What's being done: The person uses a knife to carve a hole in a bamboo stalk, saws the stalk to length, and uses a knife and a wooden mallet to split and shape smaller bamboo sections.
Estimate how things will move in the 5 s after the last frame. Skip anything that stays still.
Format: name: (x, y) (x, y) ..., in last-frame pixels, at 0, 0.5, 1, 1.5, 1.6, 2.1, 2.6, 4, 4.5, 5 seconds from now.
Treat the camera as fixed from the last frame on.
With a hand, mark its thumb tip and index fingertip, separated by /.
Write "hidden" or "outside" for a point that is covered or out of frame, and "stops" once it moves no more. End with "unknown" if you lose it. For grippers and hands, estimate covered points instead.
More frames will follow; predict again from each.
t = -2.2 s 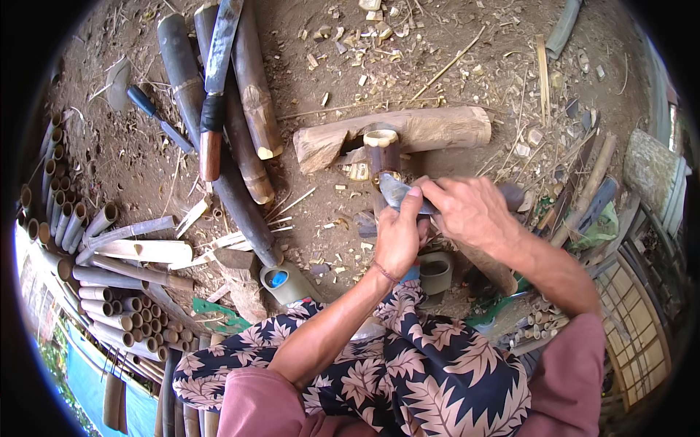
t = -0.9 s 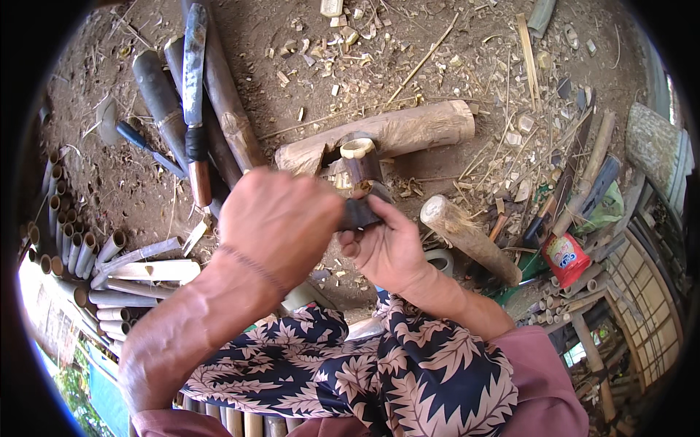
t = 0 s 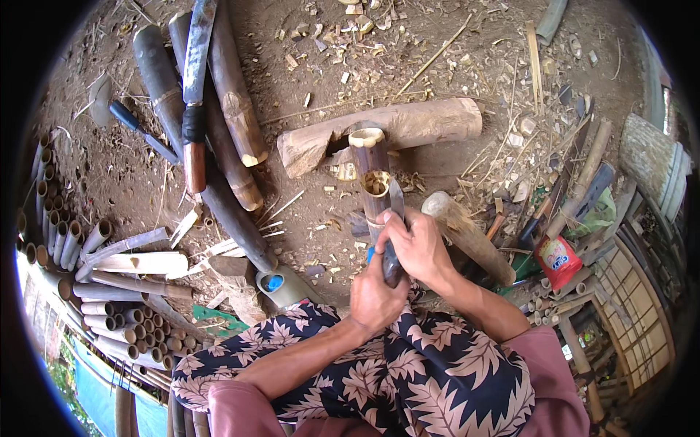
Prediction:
curved knife with dark handle: (394, 240) (448, 245) (471, 195) (477, 190) (480, 182) (433, 264) (416, 256) (435, 226) (416, 143) (522, 127)
machete with reddish handle: (194, 96) (194, 96) (194, 96) (194, 96) (194, 96) (194, 96) (194, 96) (194, 96) (194, 96) (193, 80)
dark bamboo stalk with carved hole: (376, 208) (376, 208) (380, 232) (383, 229) (383, 230) (382, 231) (383, 232) (382, 237) (384, 229) (379, 222)
left hand: (401, 275)/(381, 245) (423, 284)/(422, 251) (392, 206)/(361, 177) (399, 191)/(376, 172) (399, 191)/(377, 172) (390, 197)/(383, 176) (400, 193)/(387, 180) (385, 195)/(382, 174) (391, 170)/(383, 177) (215, 168)/(186, 159)
right hand: (385, 215)/(382, 221) (446, 266)/(448, 244) (441, 186)/(451, 170) (449, 181)/(456, 169) (466, 164)/(469, 159) (407, 278)/(416, 265) (407, 278)/(404, 268) (400, 226)/(409, 219) (386, 129)/(396, 125) (529, 142)/(537, 108)

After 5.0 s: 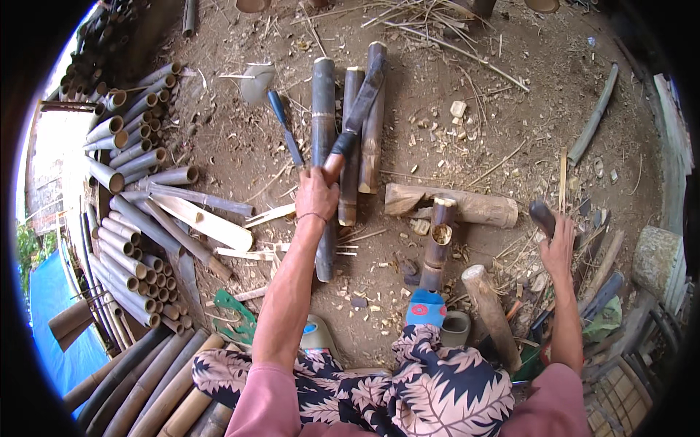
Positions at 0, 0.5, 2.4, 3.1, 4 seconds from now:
curved knife with dark handle: (545, 222) (547, 259) (547, 259) (547, 259) (459, 298)
machete with reddish handle: (357, 118) (397, 118) stops
short brown bamboo section: (350, 153) (357, 137) (480, 229) (479, 223) (489, 230)
left hand: (334, 184)/(314, 167) (365, 188)/(343, 168) (485, 277)/(507, 248) (472, 279)/(499, 244) (349, 233)/(346, 213)
right hand: (549, 237)/(557, 209) (537, 300)/(554, 282) (476, 323)/(493, 251) (668, 247)/(647, 209) (463, 310)/(471, 292)

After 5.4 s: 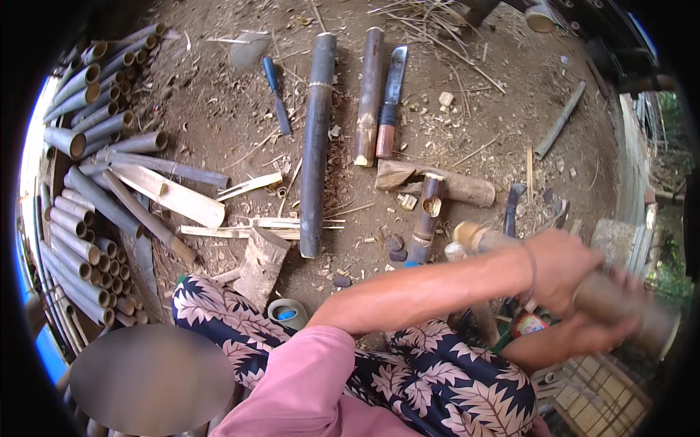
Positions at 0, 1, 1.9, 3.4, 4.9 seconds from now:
dark bamboo stalk with carved hole: (423, 238) (423, 238) (407, 261) (449, 184) (374, 230)
short brown bamboo section: (569, 279) (354, 138) stops
hand saw: (543, 263) (543, 263) (543, 263) (543, 263) (553, 286)
wooden club mallet: (472, 297) (474, 277) (470, 289) (440, 350) (440, 350)
left hand: (562, 304)/(584, 266) (371, 273)/(376, 260) (415, 272)/(404, 256) (417, 232)/(427, 181) (378, 237)/(395, 208)
right hand: (630, 321)/(635, 276) (466, 306)/(488, 300) (451, 313)/(481, 302) (423, 371)/(443, 359) (537, 309)/(549, 307)

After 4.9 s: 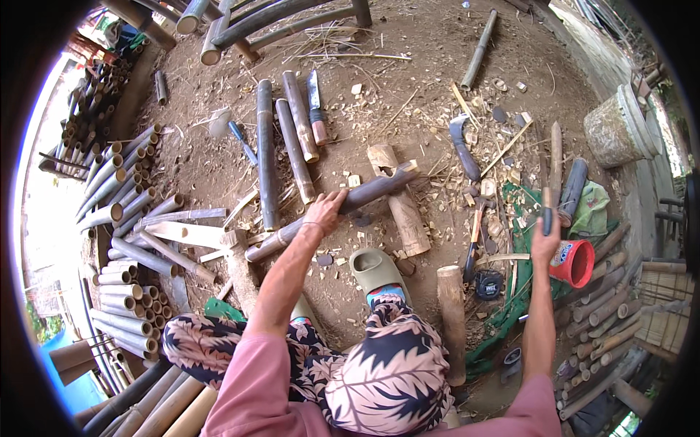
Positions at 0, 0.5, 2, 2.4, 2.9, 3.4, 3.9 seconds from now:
hand saw: (546, 186) (546, 249) (440, 215) (440, 221) (431, 195) (424, 175) (423, 178)
left hand: (342, 217)/(344, 187) (370, 197)/(367, 184) (403, 192)/(370, 191) (397, 187)/(368, 191) (395, 181)/(373, 189) stops
right hand: (542, 217)/(555, 209) (541, 332)/(553, 311) (473, 309)/(476, 285) (474, 315)/(482, 291) (459, 276)/(468, 251) (445, 245)/(454, 221) (446, 248)/(456, 223)

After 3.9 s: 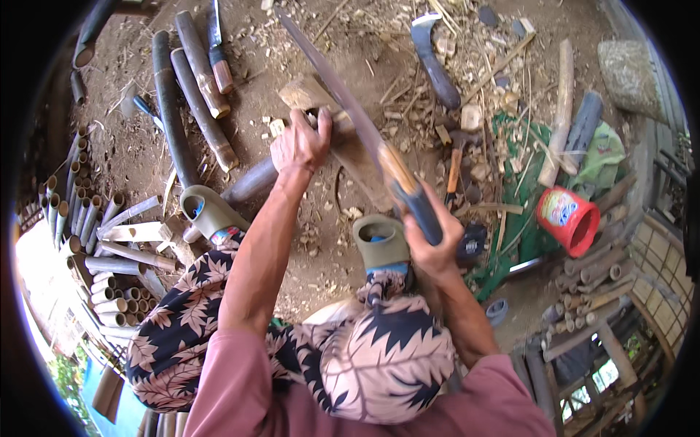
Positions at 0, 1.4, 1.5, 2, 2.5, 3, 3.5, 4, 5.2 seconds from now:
machete with reddish handle: (217, 45) (202, 46) (195, 49) (397, 72) (364, 116) (406, 102) (408, 89) (374, 98) (298, 80)
dark bamboo stalk with carved hole: (268, 172) (260, 179) (260, 179) (263, 170) (268, 164) (272, 165) (271, 166) (273, 173) (250, 159)
hand saw: (361, 126) (526, 76) (519, 70) stops
left hand: (326, 114)/(300, 127) (232, 87)/(208, 76) (214, 77)/(206, 84) (295, 175)/(271, 143) (283, 176)/(277, 150) (285, 175)/(279, 150) (286, 176)/(276, 149) (292, 170)/(279, 148) (302, 145)/(300, 118)
right hand: (407, 220)/(421, 183) (506, 144)/(528, 122) (476, 138)/(509, 114) (381, 118)/(400, 92) (355, 148)/(358, 141) (384, 137)/(389, 133) (392, 121)/(397, 117) (399, 141)/(395, 129) (383, 101)/(385, 104)

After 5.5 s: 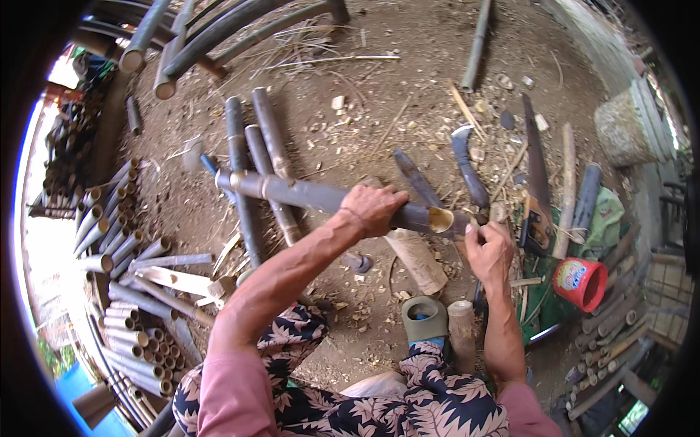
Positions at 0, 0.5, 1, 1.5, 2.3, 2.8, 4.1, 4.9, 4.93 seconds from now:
dark bamboo stalk with carved hole: (348, 203) (400, 168) (499, 109) (517, 144) stops
long blue-gray bamboo stalk: (243, 180) (243, 180) (240, 180) (307, 169) (333, 248) stops
hand saw: (537, 177) (537, 177) (537, 177) (537, 177) (555, 210) (460, 262) (441, 259) (435, 231) (441, 249)
left hand: (385, 220)/(398, 203) (432, 198)/(452, 173) (248, 202)/(236, 211) (320, 157)/(311, 142) (346, 262)/(333, 228) (383, 240)/(356, 220) (397, 213)/(358, 212) (378, 208)/(361, 214) (376, 208)/(359, 214)
right hand: (469, 227)/(479, 238) (452, 252)/(467, 225) (504, 181)/(528, 163) (523, 238)/(539, 218) (548, 288)/(566, 264) (490, 353)/(499, 322) (468, 339)/(477, 314) (457, 308)/(467, 279) (466, 326)/(475, 298)

